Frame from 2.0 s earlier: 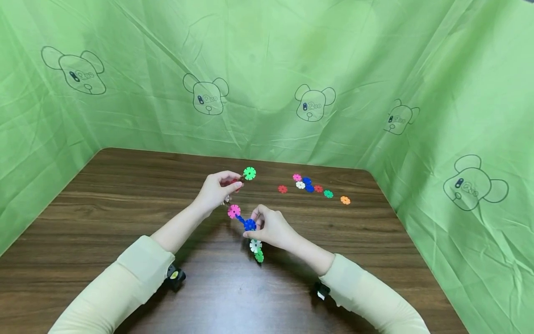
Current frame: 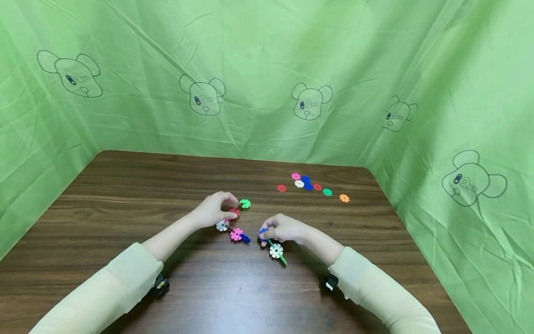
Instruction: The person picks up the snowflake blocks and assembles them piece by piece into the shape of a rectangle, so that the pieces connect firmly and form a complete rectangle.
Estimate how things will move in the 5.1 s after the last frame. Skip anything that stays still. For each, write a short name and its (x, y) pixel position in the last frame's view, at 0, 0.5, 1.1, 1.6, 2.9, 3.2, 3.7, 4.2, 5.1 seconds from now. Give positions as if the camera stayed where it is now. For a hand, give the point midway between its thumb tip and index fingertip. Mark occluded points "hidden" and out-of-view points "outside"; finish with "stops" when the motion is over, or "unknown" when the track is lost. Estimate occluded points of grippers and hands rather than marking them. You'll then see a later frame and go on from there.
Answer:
L-shaped multicolored snowflake block chain: (227, 225) (238, 229) (247, 205) (250, 206) (234, 203) stops
short blue, green and white snowflake block chain: (274, 247) (271, 251) (266, 251) (267, 250) (269, 261) (266, 257) (266, 239) (265, 233) (262, 231)
left hand: (237, 213) (244, 240) (245, 236) (246, 238) (239, 234) stops
right hand: (258, 239) (256, 242) (252, 242) (251, 244) (257, 242) (258, 259) (258, 236) (252, 234) (249, 234)

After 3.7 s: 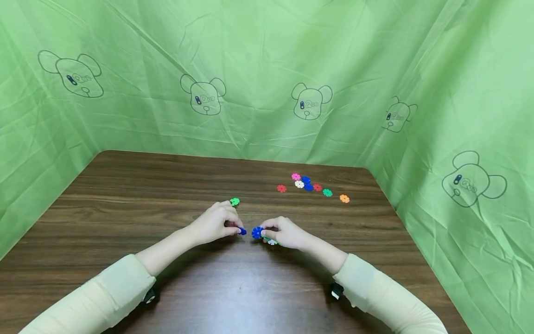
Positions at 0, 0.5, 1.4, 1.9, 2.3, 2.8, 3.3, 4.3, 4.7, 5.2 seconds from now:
short blue, green and white snowflake block chain: (265, 238) (264, 233) (262, 231) (261, 232) (257, 239) (249, 250) (246, 250) (236, 246) stops
left hand: (239, 233) (240, 232) (240, 231) (244, 233) (243, 234) (236, 232) (237, 231) (233, 207) (241, 187) (251, 193)
right hand: (258, 236) (252, 234) (248, 234) (247, 235) (244, 241) (245, 241) (249, 250) (248, 241) (279, 204) (284, 184)

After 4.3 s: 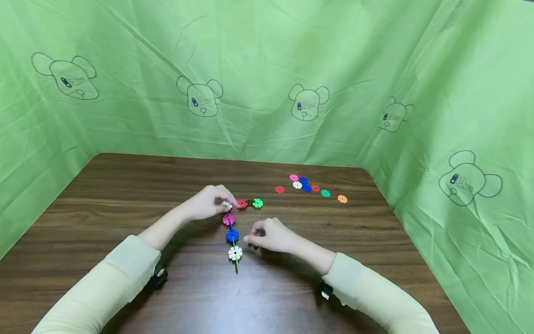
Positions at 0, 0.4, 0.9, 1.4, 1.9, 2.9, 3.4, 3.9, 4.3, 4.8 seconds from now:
L-shaped multicolored snowflake block chain: (229, 208) (228, 207) (228, 207) (227, 208) (218, 215) (210, 231) (210, 237) (219, 244) (220, 247) (222, 242)
short blue, green and white snowflake block chain: (234, 248) (234, 248) (234, 248) (234, 248) (236, 256) (249, 261) (254, 261) (267, 259) (269, 260) (270, 253)
red snowflake block: (279, 189) (279, 189) (279, 189) (279, 190) (281, 193) (288, 198) (273, 197) (254, 206) (248, 213) (243, 210)
left hand: (231, 209) (239, 189) (249, 194) (251, 202) (241, 205) (227, 210) (225, 213) (227, 218) (228, 216) (226, 211)
right hand: (247, 243) (277, 205) (282, 186) (281, 191) (281, 193) (285, 200) (270, 199) (252, 209) (246, 216) (242, 213)

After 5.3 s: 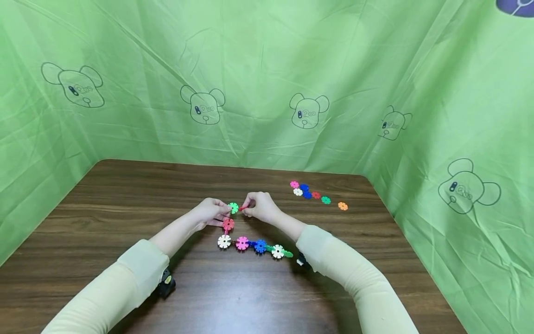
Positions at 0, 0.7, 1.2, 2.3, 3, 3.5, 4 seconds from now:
right hand: (241, 211) (239, 214) (239, 214) (299, 195) (313, 194) stops

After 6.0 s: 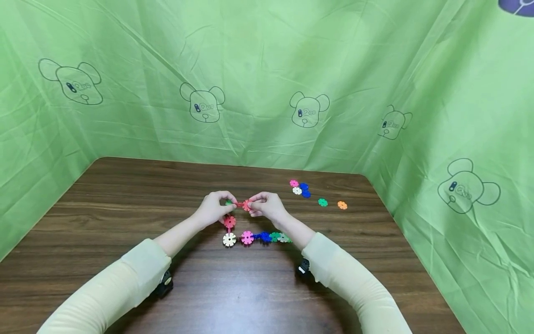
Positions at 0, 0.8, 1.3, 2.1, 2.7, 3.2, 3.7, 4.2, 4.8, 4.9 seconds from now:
green snowflake block: (323, 202) (323, 202) (323, 202) (323, 202) (323, 202) (322, 201) (323, 201) (313, 197) (288, 194) (283, 194)
right hand: (246, 204) (246, 206) (255, 205) (303, 193) (322, 198) (322, 202) (323, 201) (313, 195) (288, 193) (284, 194)

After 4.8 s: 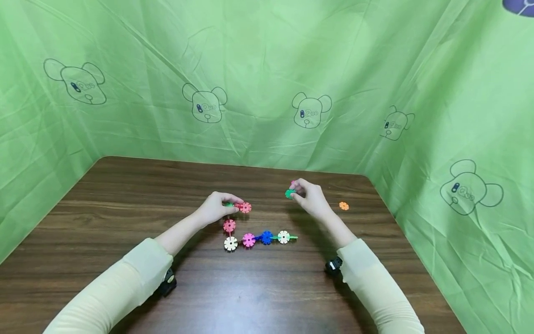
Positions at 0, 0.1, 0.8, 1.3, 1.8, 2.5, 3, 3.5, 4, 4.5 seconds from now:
green snowflake block: (290, 194) (285, 194) (259, 204) (257, 206) (256, 205) (257, 205) (257, 206) (255, 206) (251, 207) (251, 211)
right hand: (290, 193) (285, 194) (260, 205) (257, 207) (256, 206) (257, 207) (257, 208) (261, 207) (297, 203) (335, 202)

